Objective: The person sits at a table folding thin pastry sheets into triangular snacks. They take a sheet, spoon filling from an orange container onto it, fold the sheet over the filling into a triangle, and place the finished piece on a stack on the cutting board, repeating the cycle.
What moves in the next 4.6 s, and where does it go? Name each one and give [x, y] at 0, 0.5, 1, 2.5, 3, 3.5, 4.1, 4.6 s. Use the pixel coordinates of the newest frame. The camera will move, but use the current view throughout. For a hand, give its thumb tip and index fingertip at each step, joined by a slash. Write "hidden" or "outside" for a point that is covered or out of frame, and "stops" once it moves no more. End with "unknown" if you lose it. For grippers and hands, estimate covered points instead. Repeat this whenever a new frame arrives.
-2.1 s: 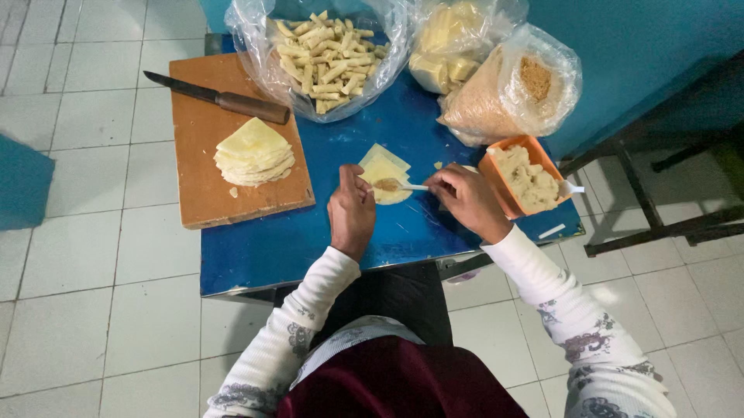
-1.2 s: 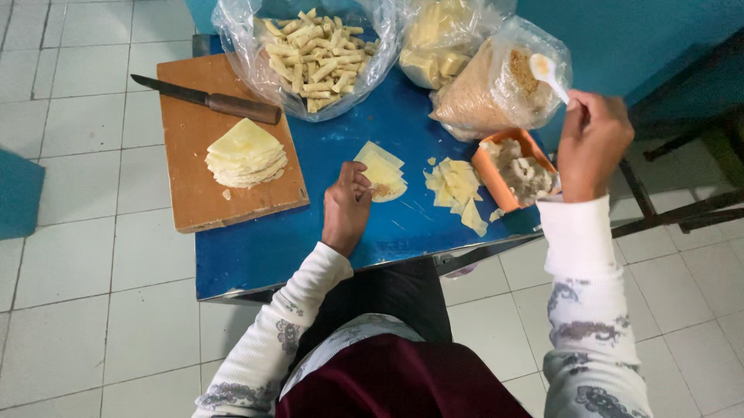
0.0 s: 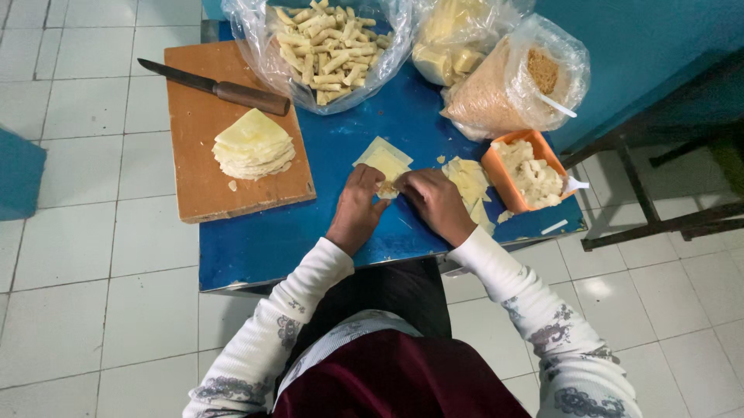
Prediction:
white plastic filling spoon: [555, 104] [555, 104] [555, 104] [555, 104] [555, 104] [555, 104] [546, 101] [567, 93]
thin pastry sheet: [386, 181] [388, 176] [387, 178] [386, 175] [380, 161] hidden hidden hidden
left hand: [389, 202]/[384, 177] [383, 170]/[384, 170] [386, 178]/[386, 174] [380, 176]/[376, 165] [370, 196]/[379, 174] [362, 202]/[377, 177] [373, 181]/[364, 168] [369, 172]/[369, 169]
right hand: [402, 188]/[401, 183] [393, 173]/[392, 167] [388, 187]/[391, 178] [399, 186]/[388, 169] [388, 162]/[360, 123] outside [556, 102]/[558, 102] [589, 107]/[584, 98]

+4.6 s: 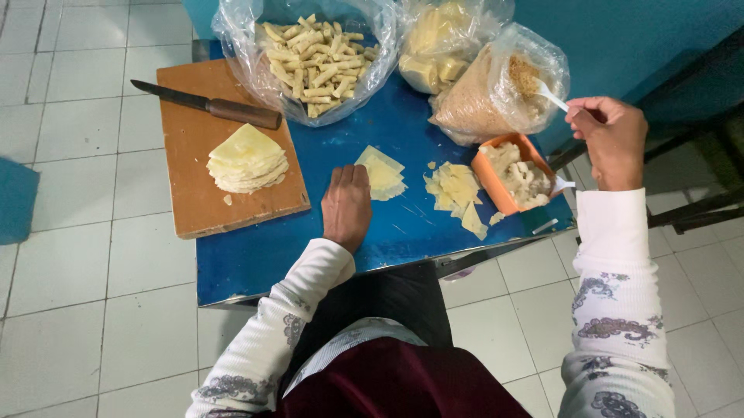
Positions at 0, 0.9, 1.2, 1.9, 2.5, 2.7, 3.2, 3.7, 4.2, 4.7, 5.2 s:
white plastic filling spoon: [550, 96] [393, 184] [395, 186] [527, 90] [531, 116] stops
thin pastry sheet: [382, 175] [382, 175] [382, 175] [383, 179] [383, 181] [382, 182] [381, 181] [379, 177] [378, 177] [376, 174] [374, 159]
left hand: [363, 181]/[362, 178] [363, 183]/[350, 154] [368, 180]/[355, 150] [377, 193]/[371, 170] [381, 200]/[376, 174] [380, 201]/[377, 175] [382, 201]/[379, 181] [372, 169]/[376, 169] [381, 174]/[377, 171] [360, 173]/[363, 162] [366, 177]/[350, 157]
right hand: [572, 108]/[567, 100] [422, 187]/[421, 181] [425, 195]/[421, 188] [553, 91]/[553, 84] [405, 184]/[410, 180] [398, 187]/[396, 178] [393, 183]/[396, 177] [386, 182]/[381, 174] [376, 179]/[382, 173] [393, 187]/[381, 166] [379, 165]/[359, 122]

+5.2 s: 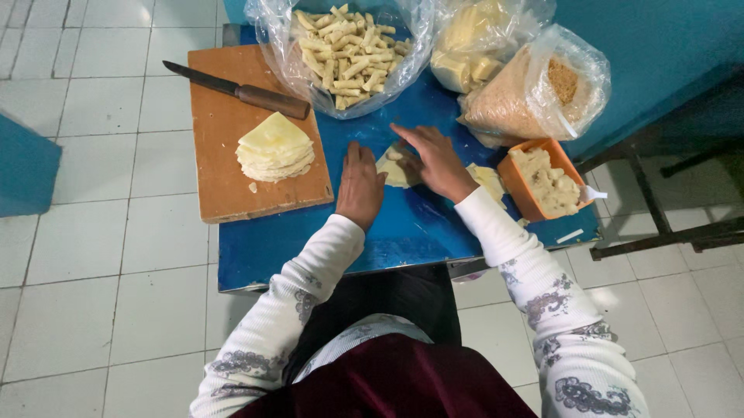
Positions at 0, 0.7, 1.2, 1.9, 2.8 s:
white plastic filling spoon: [565, 123] [567, 113] [569, 107] [576, 103] [404, 205]
small stack of pastry sheets: [398, 170] [413, 166] [391, 197] stops
left hand: [387, 173]/[373, 152] [407, 152]/[405, 144] [373, 203]/[374, 177] [370, 214]/[366, 180] [362, 202]/[360, 172]
right hand: [402, 162]/[385, 118] [569, 55]/[557, 50] [584, 121]/[581, 116] [600, 127]/[597, 117] [439, 206]/[430, 201]

